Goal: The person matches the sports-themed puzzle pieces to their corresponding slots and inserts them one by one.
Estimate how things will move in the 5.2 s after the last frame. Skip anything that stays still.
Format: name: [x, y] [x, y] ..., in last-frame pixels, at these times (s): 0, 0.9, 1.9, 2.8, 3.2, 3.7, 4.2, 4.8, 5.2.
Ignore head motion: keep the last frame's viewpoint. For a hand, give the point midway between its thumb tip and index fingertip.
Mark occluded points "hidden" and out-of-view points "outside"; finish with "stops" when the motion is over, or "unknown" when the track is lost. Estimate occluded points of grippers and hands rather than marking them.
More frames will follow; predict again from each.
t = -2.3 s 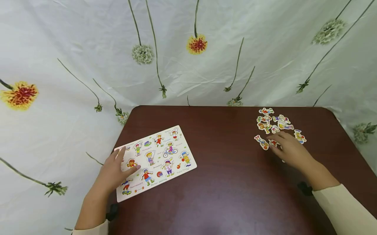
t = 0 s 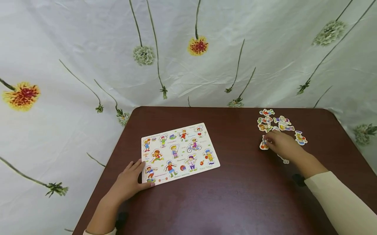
white sports puzzle board: [179, 153] [223, 148] [235, 147] stops
basketball player puzzle piece: [265, 143] [259, 137] [232, 128] [204, 131] stops
left hand: [143, 172] [185, 158] [195, 156] stops
right hand: [257, 142] [255, 138] [226, 131] [199, 131] [197, 131] [195, 129] [196, 129] [215, 123] [228, 123]

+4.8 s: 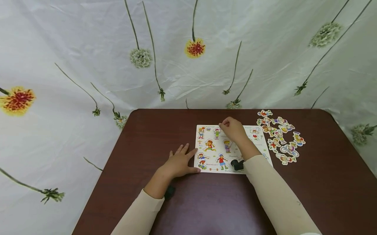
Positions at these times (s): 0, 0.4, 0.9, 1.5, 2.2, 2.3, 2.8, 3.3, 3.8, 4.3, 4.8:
soccer player puzzle piece: [273, 144] [273, 144] [273, 144] [273, 144] [273, 144] [273, 144] [273, 143] [266, 141] [253, 137] [243, 134] [238, 132]
right hand: [214, 125] [226, 125] [250, 122] [264, 133] [266, 142] [266, 143] [266, 142] [259, 139] [247, 135] [238, 132] [233, 130]

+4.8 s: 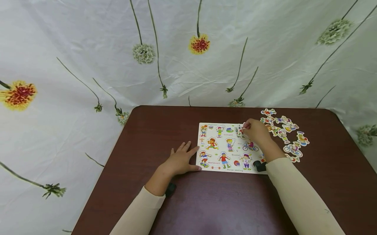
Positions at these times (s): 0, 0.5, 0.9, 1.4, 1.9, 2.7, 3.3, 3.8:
right hand: [236, 129] [235, 129] [234, 130] [234, 131] [236, 128] [258, 125] [274, 134] [278, 148]

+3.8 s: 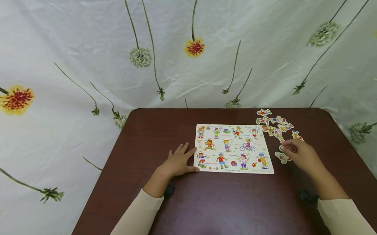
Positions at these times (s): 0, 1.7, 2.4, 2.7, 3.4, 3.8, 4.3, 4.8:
tennis player puzzle piece: [283, 157] [282, 152] [276, 146] [272, 142] [258, 132] [256, 133] stops
right hand: [274, 147] [276, 157] [268, 149] [264, 146] [251, 133] [247, 132] stops

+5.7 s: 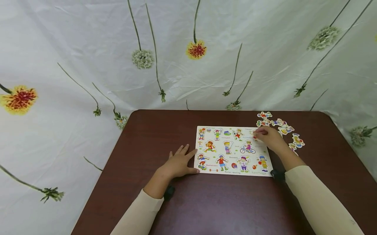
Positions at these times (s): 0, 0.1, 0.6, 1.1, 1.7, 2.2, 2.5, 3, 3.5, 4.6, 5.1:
bicycle rider puzzle piece: [290, 149] [290, 149] [290, 149] [290, 149] [290, 149] [289, 150] [289, 150] [280, 147] [267, 146] [249, 147] [248, 148]
right hand: [247, 132] [249, 131] [265, 127] [278, 134] [282, 147] [281, 149] [281, 148] [272, 146] [260, 144] [241, 145] [239, 147]

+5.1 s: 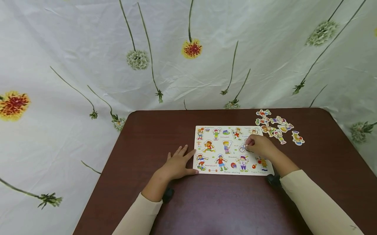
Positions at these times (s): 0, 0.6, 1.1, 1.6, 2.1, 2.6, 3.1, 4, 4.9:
green-shirted player puzzle piece: [278, 135] [278, 135] [278, 135] [278, 135] [278, 135] [278, 136] [278, 136] [276, 133] [240, 132]
right hand: [238, 146] [239, 144] [250, 135] [268, 128] [271, 135] [271, 137] [270, 137] [265, 133] [231, 131]

